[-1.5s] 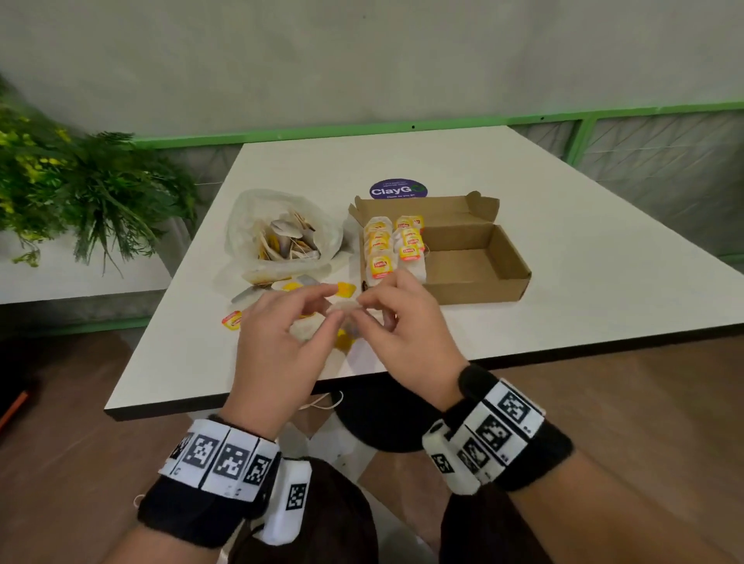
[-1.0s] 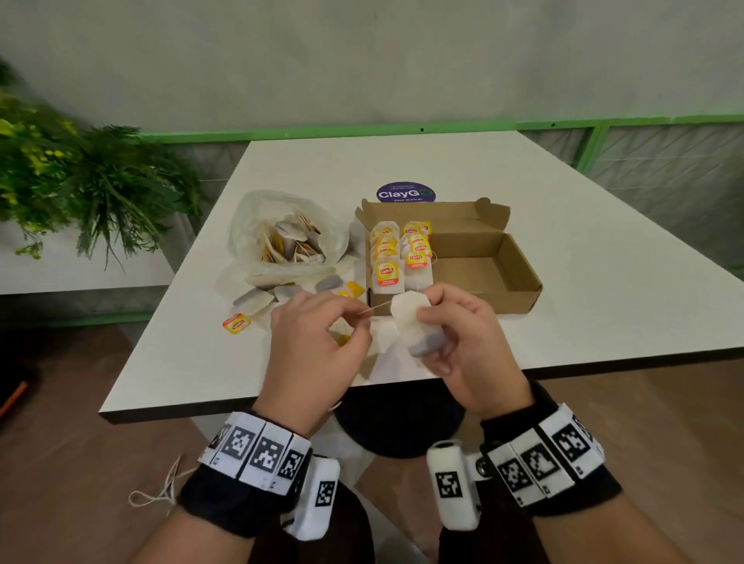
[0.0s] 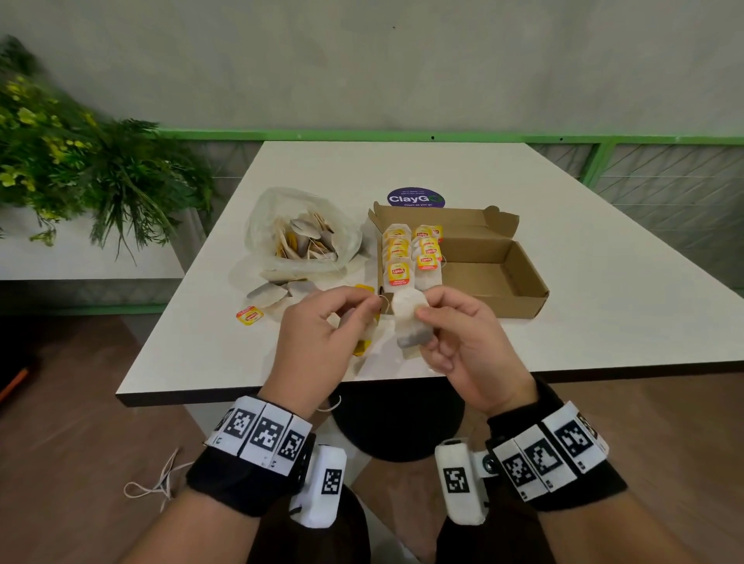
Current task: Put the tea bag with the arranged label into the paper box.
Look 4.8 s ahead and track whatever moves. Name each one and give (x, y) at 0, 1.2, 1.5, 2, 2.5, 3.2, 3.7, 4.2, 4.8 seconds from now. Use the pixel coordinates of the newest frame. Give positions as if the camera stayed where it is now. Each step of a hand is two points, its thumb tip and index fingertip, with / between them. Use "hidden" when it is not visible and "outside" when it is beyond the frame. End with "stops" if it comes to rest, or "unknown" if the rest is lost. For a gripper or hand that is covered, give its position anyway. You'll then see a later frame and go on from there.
white tea bag with yellow label: (410, 317) (404, 315) (406, 309) (437, 315) (388, 316) (409, 301) (386, 318) (382, 317) (448, 315)
left hand: (373, 301)/(380, 300) (359, 320)/(379, 300) (360, 325)/(377, 289) (355, 308)/(356, 266) (386, 326)/(375, 279) (349, 301)/(351, 275) (360, 303)/(369, 295) (361, 307)/(367, 294) (341, 302)/(338, 301)
right hand: (410, 313)/(420, 316) (406, 309)/(411, 310) (412, 302)/(409, 302) (446, 306)/(437, 302) (397, 309)/(389, 305) (416, 301)/(407, 298) (396, 310)/(385, 301) (393, 310)/(381, 305) (440, 288)/(419, 300)

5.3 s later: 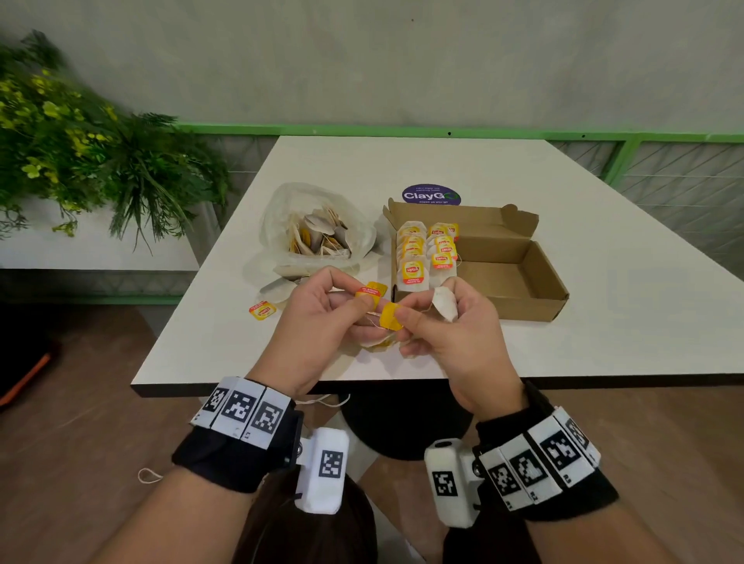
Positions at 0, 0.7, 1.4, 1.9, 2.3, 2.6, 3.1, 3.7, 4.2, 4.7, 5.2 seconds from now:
white tea bag with yellow label: (444, 303) (425, 310) (434, 252) (407, 248) (372, 328) (382, 326) (372, 313) (373, 306) (365, 305) (454, 249) (448, 275)
left hand: (368, 299)/(363, 296) (340, 273)/(341, 270) (360, 293)/(351, 279) (390, 322)/(378, 311) (360, 285)/(363, 281) (363, 288)/(367, 289) (358, 299)/(360, 315) (368, 295)/(383, 289) (366, 285)/(364, 295) (349, 292)/(356, 286) (349, 293)/(356, 289)
right hand: (399, 312)/(416, 306) (386, 310)/(394, 309) (444, 247)/(424, 249) (406, 261)/(413, 241) (382, 347)/(373, 322) (387, 321)/(379, 316) (376, 310)/(371, 302) (369, 302)/(371, 283) (372, 297)/(370, 300) (460, 237)/(463, 246) (457, 272)/(454, 267)

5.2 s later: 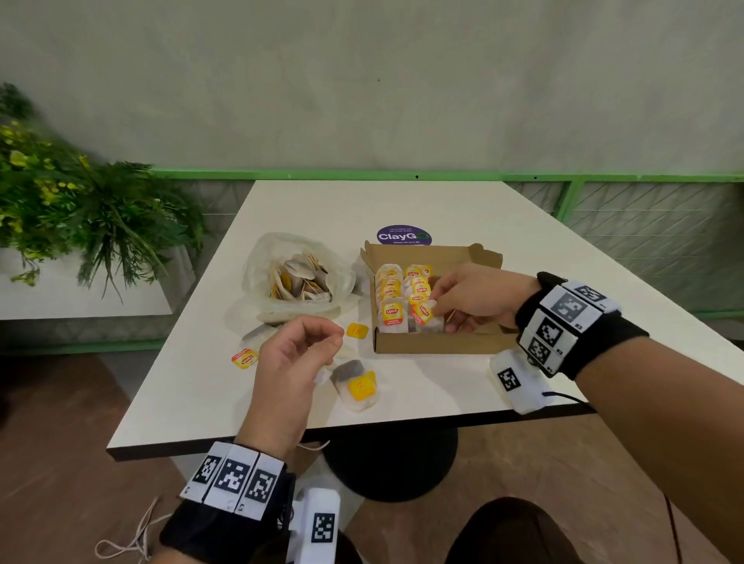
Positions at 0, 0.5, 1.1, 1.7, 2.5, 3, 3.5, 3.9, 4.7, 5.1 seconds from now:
white tea bag with yellow label: (356, 385) (356, 385) (361, 389) (350, 376) (372, 387) (375, 395) (383, 394) (375, 399) (390, 381) (366, 439)
left hand: (335, 340)/(341, 335) (340, 343)/(342, 338) (366, 406)/(366, 392) (332, 351)/(342, 343) (353, 357)/(360, 362) (343, 352)/(352, 350) (364, 376)/(364, 369) (330, 341)/(325, 342) (351, 384)/(348, 372) (316, 333)/(308, 326)
right hand: (433, 311)/(430, 307) (423, 322)/(426, 309) (440, 311)/(432, 304) (358, 368)/(345, 349) (376, 356)/(370, 358) (375, 362)/(369, 365) (376, 359)/(371, 366) (369, 369)/(368, 379) (390, 344)/(386, 355) (360, 415)/(354, 411)

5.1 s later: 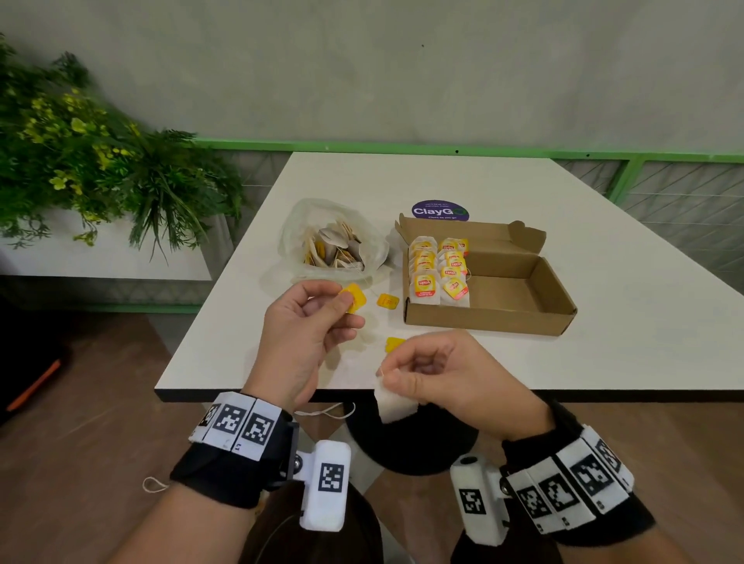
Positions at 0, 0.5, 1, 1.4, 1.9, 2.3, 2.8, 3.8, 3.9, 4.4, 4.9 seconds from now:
white tea bag with yellow label: (394, 399) (410, 302) (418, 278) (411, 279) (375, 349) (372, 354) (388, 344) (394, 354) (393, 356) (376, 329) (385, 328)
left hand: (348, 298)/(340, 290) (372, 323)/(365, 301) (387, 352)/(389, 337) (385, 352)/(390, 340) (358, 313)/(350, 306) (353, 333)/(375, 302) (357, 327)/(374, 302) (375, 338)/(392, 320) (378, 339)/(396, 321) (379, 324)/(375, 321) (379, 326)/(384, 321)
right hand: (388, 379)/(382, 375) (418, 306)/(419, 303) (431, 272)/(420, 264) (422, 274)/(414, 264) (382, 342)/(373, 326) (378, 347)/(367, 333) (394, 338)/(379, 328) (388, 344)/(387, 355) (388, 345)/(384, 357) (388, 325)/(387, 327) (383, 338)/(378, 336)

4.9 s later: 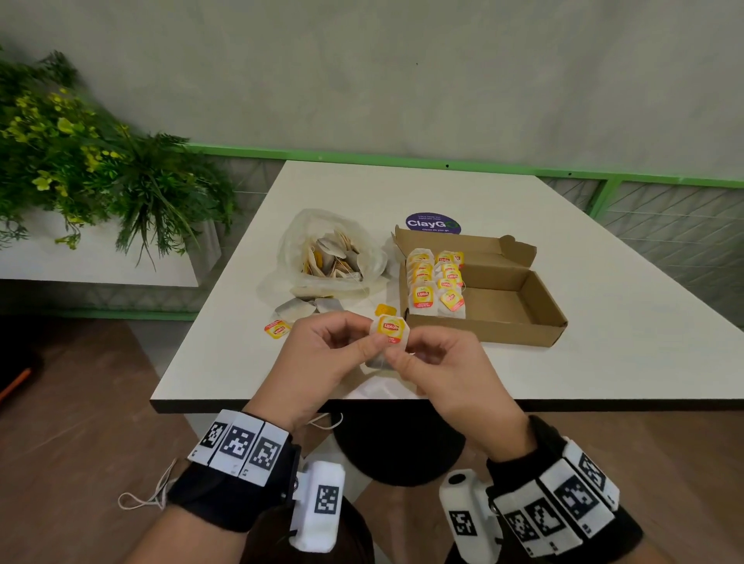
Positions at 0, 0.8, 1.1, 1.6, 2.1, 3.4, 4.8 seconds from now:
white tea bag with yellow label: (389, 338) (455, 294) (457, 286) (454, 285) (454, 287) (454, 300) (454, 300)
white tea bag with yellow label: hidden hidden (337, 311) (337, 311) (337, 311) (337, 311) (387, 333)
left hand: (383, 337)/(386, 332) (458, 315)/(459, 299) (461, 320)/(458, 310) (440, 315)/(455, 312) (438, 317)/(465, 308) (385, 408)/(390, 366) (308, 277)/(317, 280)
right hand: (387, 349)/(381, 346) (453, 311)/(470, 312) (459, 307)/(465, 306) (454, 312)/(467, 309) (460, 302)/(472, 299) (414, 408)/(410, 389) (499, 342)/(497, 330)

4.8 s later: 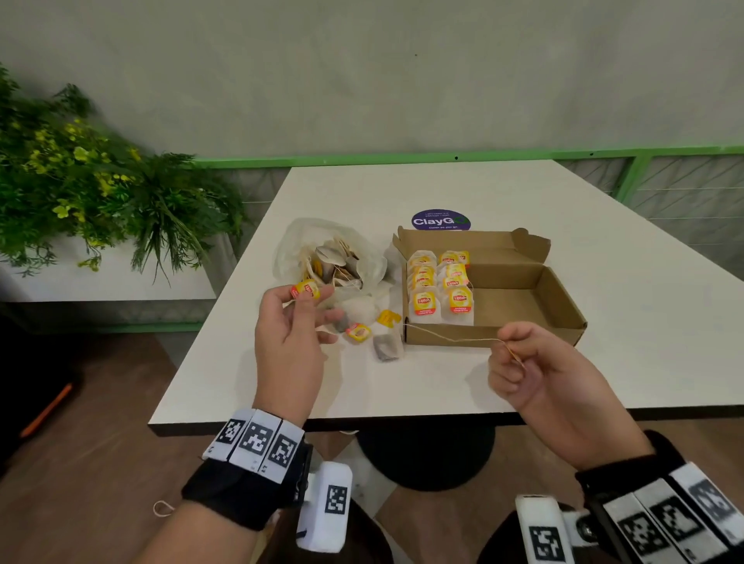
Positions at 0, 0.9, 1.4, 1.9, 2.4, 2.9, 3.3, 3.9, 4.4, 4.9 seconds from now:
white tea bag with yellow label: (387, 344) (389, 335) (391, 331) (372, 331) (383, 319) (381, 321) (382, 323) (403, 342) (408, 345) (404, 351)
left hand: (300, 291)/(309, 293) (393, 344)/(413, 313) (368, 312)/(371, 309) (350, 304)/(346, 285) (380, 324)/(376, 309) (377, 323)/(378, 319) (368, 310)/(377, 317) (401, 346)/(406, 345) stops
right hand: (508, 349)/(503, 337) (479, 352)/(465, 340) (443, 370)/(444, 350) (418, 402)/(414, 393) (425, 400)/(415, 375) (430, 389)/(418, 360) (414, 427)/(390, 398) (396, 308)/(393, 286) (401, 311)/(389, 309) (384, 329)/(386, 334)

